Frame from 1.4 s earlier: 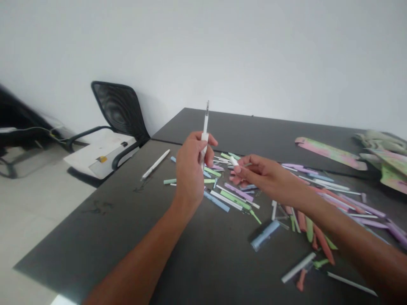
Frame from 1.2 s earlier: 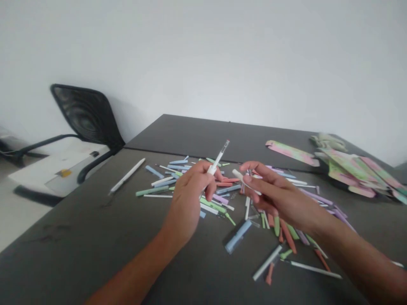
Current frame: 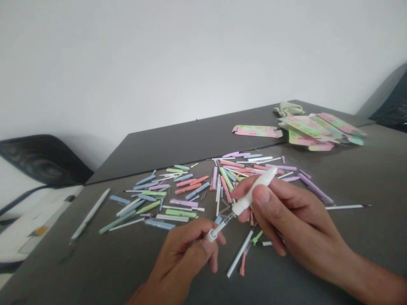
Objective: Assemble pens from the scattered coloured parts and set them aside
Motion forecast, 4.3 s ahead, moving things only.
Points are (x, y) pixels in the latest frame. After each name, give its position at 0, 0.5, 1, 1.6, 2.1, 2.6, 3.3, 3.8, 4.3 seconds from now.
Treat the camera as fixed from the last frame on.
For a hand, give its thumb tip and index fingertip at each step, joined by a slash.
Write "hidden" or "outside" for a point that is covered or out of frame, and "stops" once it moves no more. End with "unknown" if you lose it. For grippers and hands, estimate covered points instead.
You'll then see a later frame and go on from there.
white pen barrel with clear clip: (211, 237) (211, 237) (211, 238) (209, 236) (212, 233) (220, 241) (232, 250) (233, 250) (229, 254)
white tapered pen tip section: (256, 190) (252, 193) (244, 199) (232, 209) (238, 205) (247, 215) (230, 218) (230, 222) (228, 211)
left hand: (213, 236)/(223, 248) (213, 236)/(225, 250) (213, 239)/(225, 252) (216, 234)/(230, 254) (222, 236)/(229, 253) (231, 244)/(241, 257) (238, 250)/(252, 258) (237, 246)/(247, 268) (236, 241)/(255, 253)
right hand: (249, 193)/(231, 210) (246, 194)/(229, 211) (237, 200)/(221, 214) (221, 221)/(212, 206) (227, 215)/(218, 204) (219, 237)/(238, 227) (214, 268)/(207, 210) (219, 263)/(214, 206) (229, 225)/(205, 200)

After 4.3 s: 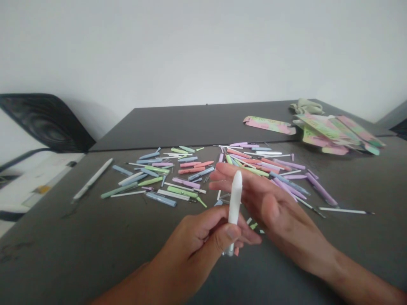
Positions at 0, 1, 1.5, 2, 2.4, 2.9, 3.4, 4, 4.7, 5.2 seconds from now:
white pen barrel with clear clip: (231, 233) (235, 239) (235, 239) (235, 245) (234, 245) (228, 262) (230, 263) (218, 240) (219, 237) (217, 234)
white tapered pen tip section: (236, 194) (239, 201) (241, 201) (243, 204) (238, 193) (233, 192) (231, 191) (215, 176) (215, 171) (213, 171)
left hand: (241, 222)/(257, 237) (246, 230)/(264, 244) (243, 229)/(260, 242) (246, 231)/(261, 253) (244, 225)/(257, 251) (238, 225)/(255, 240) (234, 217)/(250, 231) (225, 202)/(244, 225) (224, 201)/(243, 224) (222, 199)/(237, 214)
right hand: (247, 203)/(217, 178) (235, 208)/(223, 203) (233, 205)/(219, 209) (243, 195)/(216, 215) (241, 189)/(213, 197) (236, 191)/(215, 194) (232, 189)/(211, 190) (214, 304)/(206, 189) (217, 297)/(208, 189) (223, 298)/(208, 181)

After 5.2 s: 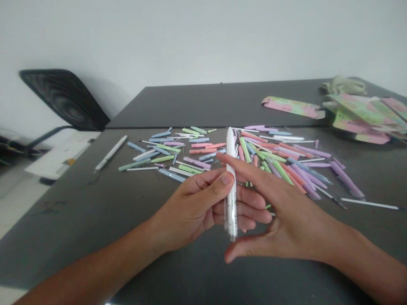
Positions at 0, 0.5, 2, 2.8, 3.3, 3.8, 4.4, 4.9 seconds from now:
white pen barrel with clear clip: (231, 208) (244, 218) (244, 219) (241, 200) (244, 204) (243, 203) stops
white tapered pen tip section: (231, 146) (255, 171) (270, 230) (264, 174) (272, 174) stops
left hand: (238, 175)/(255, 191) (259, 201)/(272, 220) (250, 209)/(279, 218) (250, 193)/(246, 213) (253, 194)/(245, 224) (248, 193)/(242, 223) (246, 195)/(244, 224) (242, 197)/(244, 226)
right hand: (231, 265)/(225, 156) (302, 203)/(247, 165) (256, 219)/(240, 206) (251, 178)/(231, 182) (263, 189)/(255, 162) (250, 184)/(256, 165) (261, 177)/(260, 137) (257, 178)/(268, 145)

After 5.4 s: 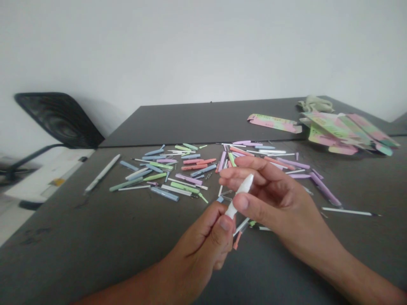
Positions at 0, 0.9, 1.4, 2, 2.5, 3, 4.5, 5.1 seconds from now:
white pen barrel with clear clip: (229, 216) (231, 224) (233, 226) (194, 199) (202, 205) (213, 213) (228, 218) (168, 165)
white tapered pen tip section: (242, 191) (261, 169) (267, 163) (230, 200) (226, 193) stops
white ink refill with spring: hidden (237, 211) (241, 213) (189, 173) (203, 179) (221, 183) (276, 168) (240, 215)
left hand: (226, 216)/(232, 243) (231, 222)/(239, 243) (234, 227)/(238, 242) (196, 180)/(203, 197) (207, 186)/(206, 207) (219, 201)/(221, 216) (229, 222)/(241, 224) (172, 165)/(178, 163)
right hand: (231, 201)/(238, 171) (262, 166)/(262, 139) (263, 156)/(260, 143) (232, 202)/(221, 201) (234, 204)/(228, 198) (240, 186)/(229, 177) (278, 147)/(274, 153) (244, 218)/(247, 217)

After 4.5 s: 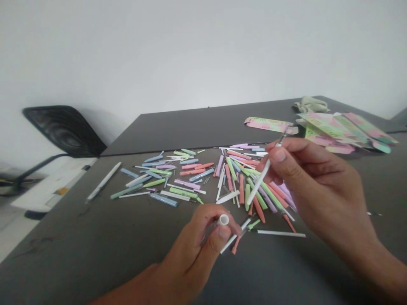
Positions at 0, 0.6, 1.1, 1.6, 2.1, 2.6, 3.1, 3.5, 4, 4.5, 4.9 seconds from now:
white pen barrel with clear clip: (223, 221) (163, 172) (163, 170) (163, 170) (165, 171) (168, 181) (178, 184) (183, 189) (169, 182) (180, 184) (181, 194)
white ink refill with spring: (265, 171) (235, 218) (225, 220) stops
small white pen plunger: hidden hidden hidden hidden hidden (205, 187) (209, 179) (205, 183) (216, 182) (221, 187) (211, 184)
left hand: (224, 226)/(235, 227) (166, 171)/(173, 169) (165, 170)/(173, 170) (165, 168)/(174, 173) (166, 169)/(175, 178) (171, 171)/(172, 181) (203, 182)/(199, 179) (205, 183)/(207, 188) (193, 171)/(197, 176) (198, 184)/(200, 192) (203, 194)/(202, 207)
right hand: (263, 151)/(262, 157) (241, 222)/(244, 220) (228, 225)/(233, 225) (214, 198)/(207, 196) (203, 193)/(203, 191) (210, 189)/(209, 192) (211, 184)/(212, 189) (204, 192)/(203, 191) (216, 184)/(218, 197) (214, 180)/(233, 210) (208, 186)/(208, 197)

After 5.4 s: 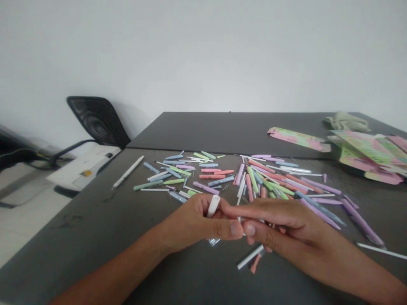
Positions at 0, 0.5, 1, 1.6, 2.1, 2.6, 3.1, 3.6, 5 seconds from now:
white pen barrel with clear clip: (214, 206) (216, 212) (222, 233) (211, 280) (207, 285) (205, 282) (186, 181) (181, 179) (206, 198)
small white pen plunger: (240, 225) (249, 204) (244, 220) (243, 219) (242, 222) (242, 224) (229, 210) (229, 207) hidden
left hand: (247, 231)/(237, 241) (243, 219)/(231, 234) (231, 233)/(228, 253) (210, 284)/(221, 279) (213, 255)/(215, 288) (213, 264)/(213, 284) (206, 180)/(196, 192) (200, 180)/(191, 189) (217, 194)/(208, 217)
right hand: (242, 228)/(219, 211) (250, 204)/(240, 205) (245, 218)/(232, 224) (243, 224)/(236, 211) (245, 224)/(239, 212) (245, 225)/(237, 213) (236, 209)/(227, 208) (234, 207)/(226, 206) (246, 193)/(233, 194)

